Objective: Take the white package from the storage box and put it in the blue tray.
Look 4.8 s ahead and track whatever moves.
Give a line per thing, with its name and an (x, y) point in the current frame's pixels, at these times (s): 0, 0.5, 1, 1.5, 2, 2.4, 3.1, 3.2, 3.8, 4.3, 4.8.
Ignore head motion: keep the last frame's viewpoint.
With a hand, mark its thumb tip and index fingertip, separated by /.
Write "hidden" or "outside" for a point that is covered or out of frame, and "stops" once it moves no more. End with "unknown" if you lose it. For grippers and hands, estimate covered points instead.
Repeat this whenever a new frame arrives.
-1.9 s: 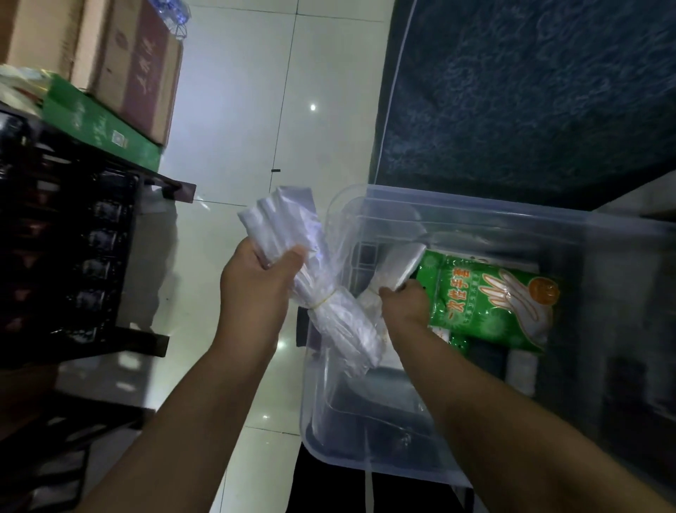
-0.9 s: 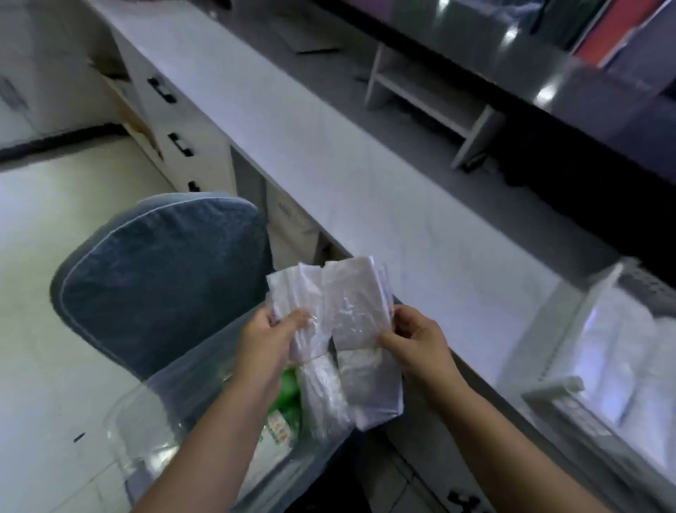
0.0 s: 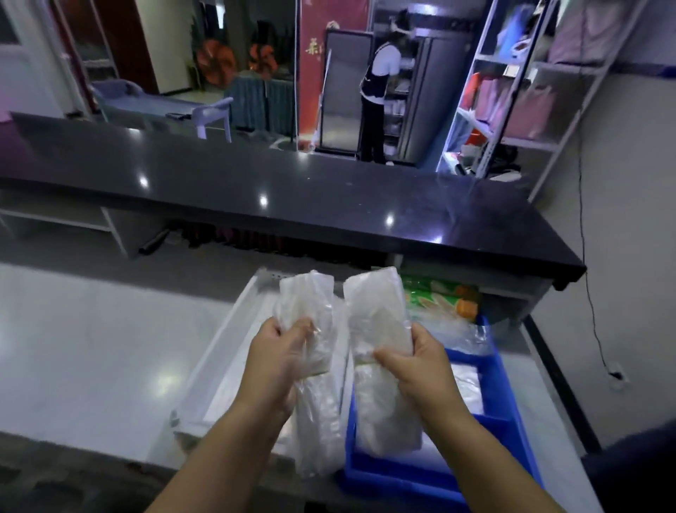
banded bundle of crinkled white plastic bags: (314, 372) (415, 336) (455, 344) (507, 347) (519, 332) (514, 329) (526, 319) (528, 318) (431, 371) (423, 366) (436, 370)
flat banded bundle of white plastic bags: (381, 362) (430, 342) (466, 347) (519, 348) (526, 333) (520, 329) (533, 319) (534, 316) (430, 369) (422, 361) (437, 358)
folded stack of shiny clear bags: (463, 388) (463, 388) (463, 388) (463, 388) (426, 398) (428, 395) (422, 366) (415, 348) (352, 265) (355, 264) (394, 271)
left hand: (309, 319)/(308, 319) (399, 301)/(392, 294) (417, 330)/(418, 316) (403, 365)/(405, 353) (403, 380)/(404, 359) (412, 380)/(403, 362) (415, 357)/(412, 357) (404, 331)/(406, 330) (336, 273)/(328, 275) (335, 272)/(331, 272) (370, 267)/(368, 267)
right hand: (371, 348)/(380, 327) (410, 336)/(421, 314) (445, 345)/(462, 318) (500, 346)/(524, 330) (507, 337)/(524, 317) (501, 333)/(516, 315) (509, 321)/(526, 300) (510, 317)/(528, 297) (435, 391)/(424, 366) (428, 381)/(408, 337) (463, 316)/(462, 308)

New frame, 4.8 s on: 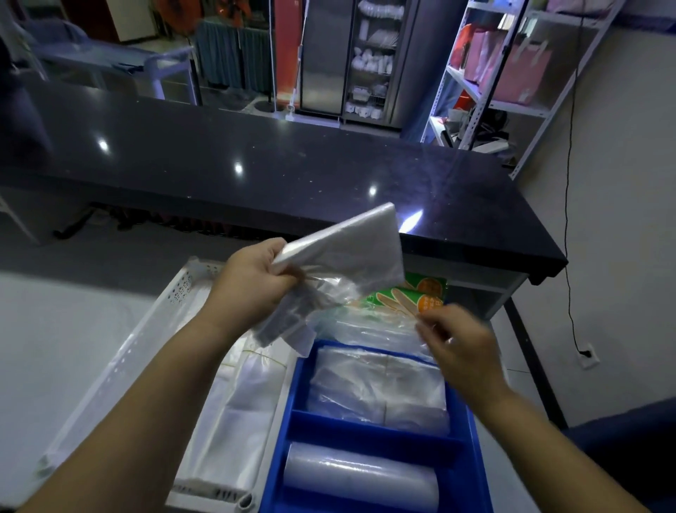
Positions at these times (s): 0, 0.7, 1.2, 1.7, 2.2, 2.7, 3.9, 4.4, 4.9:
folded stack of shiny clear bags: (336, 271) (379, 386) (380, 388) (380, 392) (372, 385) stops
thin transparent plastic gloves: (375, 330) (375, 330) (375, 330) (375, 330) (391, 326) (388, 311) (374, 329) (378, 324) (381, 313)
left hand: (298, 271)/(294, 272) (356, 372)/(351, 365) (355, 379)/(349, 345) (358, 390)/(373, 354) (368, 328)/(359, 291) (354, 284)/(350, 265) (351, 332)/(351, 320) (353, 313)/(357, 305) (336, 303)/(347, 301)
right hand: (415, 329)/(415, 318) (403, 390)/(405, 374) (412, 390)/(414, 353) (406, 401)/(407, 379) (421, 339)/(423, 316) (431, 316)/(431, 311) (375, 340)/(380, 315) (396, 321)/(397, 318) (419, 297)/(417, 310)

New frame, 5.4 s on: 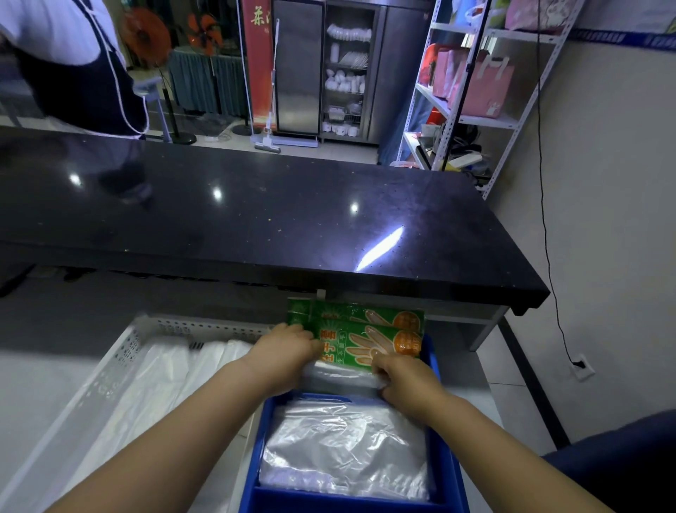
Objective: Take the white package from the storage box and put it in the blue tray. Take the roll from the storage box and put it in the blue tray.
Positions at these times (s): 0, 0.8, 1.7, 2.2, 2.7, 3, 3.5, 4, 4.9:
thin transparent plastic gloves: (344, 379) (349, 376) (364, 381) (366, 382) (359, 377) (350, 373) (345, 370) (346, 376) (371, 418)
left hand: (298, 366)/(314, 351) (310, 372)/(317, 353) (343, 390)/(345, 388) (322, 378)/(331, 372) (331, 410)/(347, 400) (348, 399)/(346, 392) (351, 403)/(334, 409) (322, 399)/(314, 396) (137, 510)/(145, 486)
right hand: (382, 389)/(375, 380) (356, 394)/(361, 345) (393, 385)/(377, 372) (400, 366)/(395, 351) (398, 389)/(390, 363) (394, 393)/(385, 390) (368, 388)/(379, 403) (370, 391)/(384, 401) (237, 447)/(249, 454)

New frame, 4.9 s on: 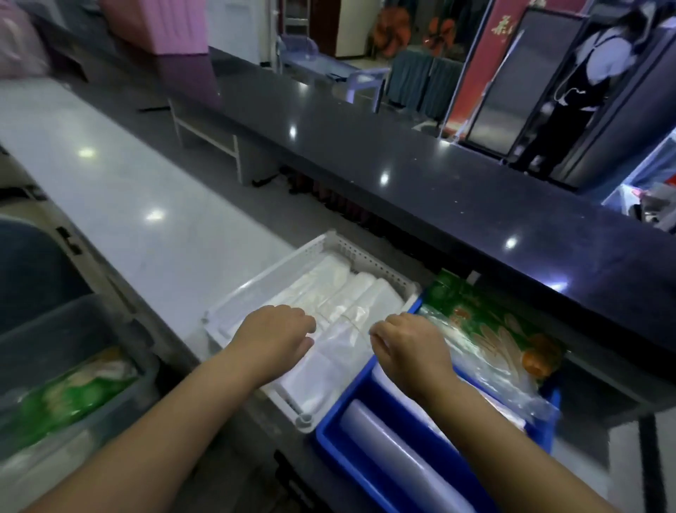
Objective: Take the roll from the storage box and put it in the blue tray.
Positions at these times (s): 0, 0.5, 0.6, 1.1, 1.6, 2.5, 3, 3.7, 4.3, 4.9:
green packet of disposable gloves: (76, 393) (76, 393) (76, 393) (76, 393) (76, 393) (29, 452) (37, 460) stops
white roll with printed label: hidden hidden hidden hidden hidden (19, 381) (26, 391) outside outside outside
white roll with printed label: hidden hidden hidden hidden hidden (45, 373) (45, 373) (45, 373) (51, 388) (20, 321)
left hand: (313, 330)/(315, 323) outside outside outside outside outside outside outside outside outside
right hand: (379, 334)/(383, 345) (62, 367)/(67, 379) (7, 380)/(24, 391) (12, 367)/(24, 375) (53, 390)/(56, 389) (28, 446)/(20, 448) (76, 380)/(68, 376) (27, 398)/(20, 380) (60, 388)/(54, 377) outside/(13, 310)

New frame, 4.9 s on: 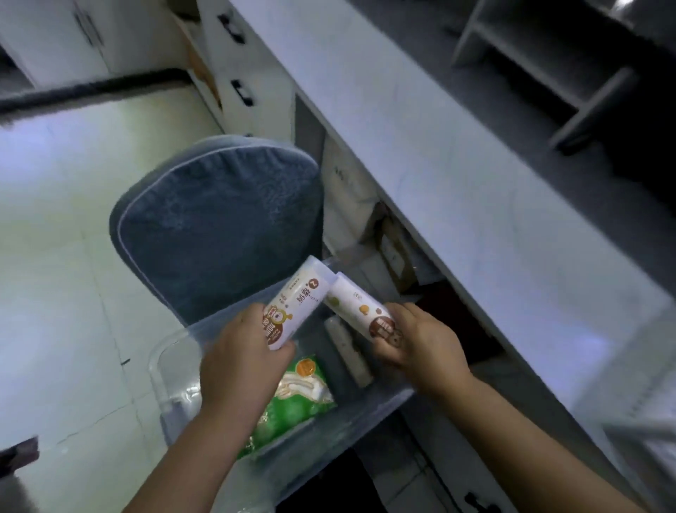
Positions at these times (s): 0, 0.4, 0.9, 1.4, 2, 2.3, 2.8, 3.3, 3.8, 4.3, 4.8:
white roll with printed label: (280, 315) (671, 417) outside outside outside outside outside outside outside outside outside
white roll with printed label: (375, 320) outside outside outside outside stops
left hand: (296, 338)/(275, 322) (600, 417)/(577, 373) outside outside outside outside outside outside outside outside outside
right hand: (371, 341)/(380, 311) outside outside outside outside outside outside outside unknown

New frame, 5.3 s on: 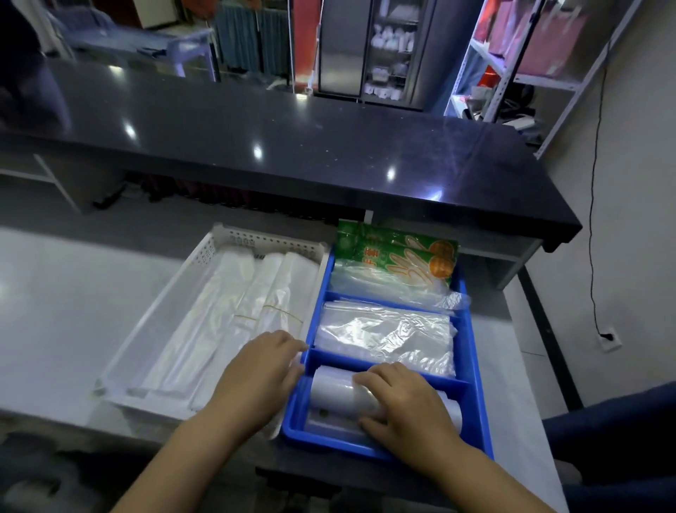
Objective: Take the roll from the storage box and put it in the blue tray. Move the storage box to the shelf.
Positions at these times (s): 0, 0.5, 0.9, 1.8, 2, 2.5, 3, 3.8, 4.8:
left hand: (306, 356)/(313, 332) (306, 396)/(307, 385) (300, 385)/(302, 386) outside outside outside outside outside outside
right hand: (364, 429)/(354, 386) (351, 422)/(345, 375) (337, 390)/(339, 358) outside outside outside outside outside outside

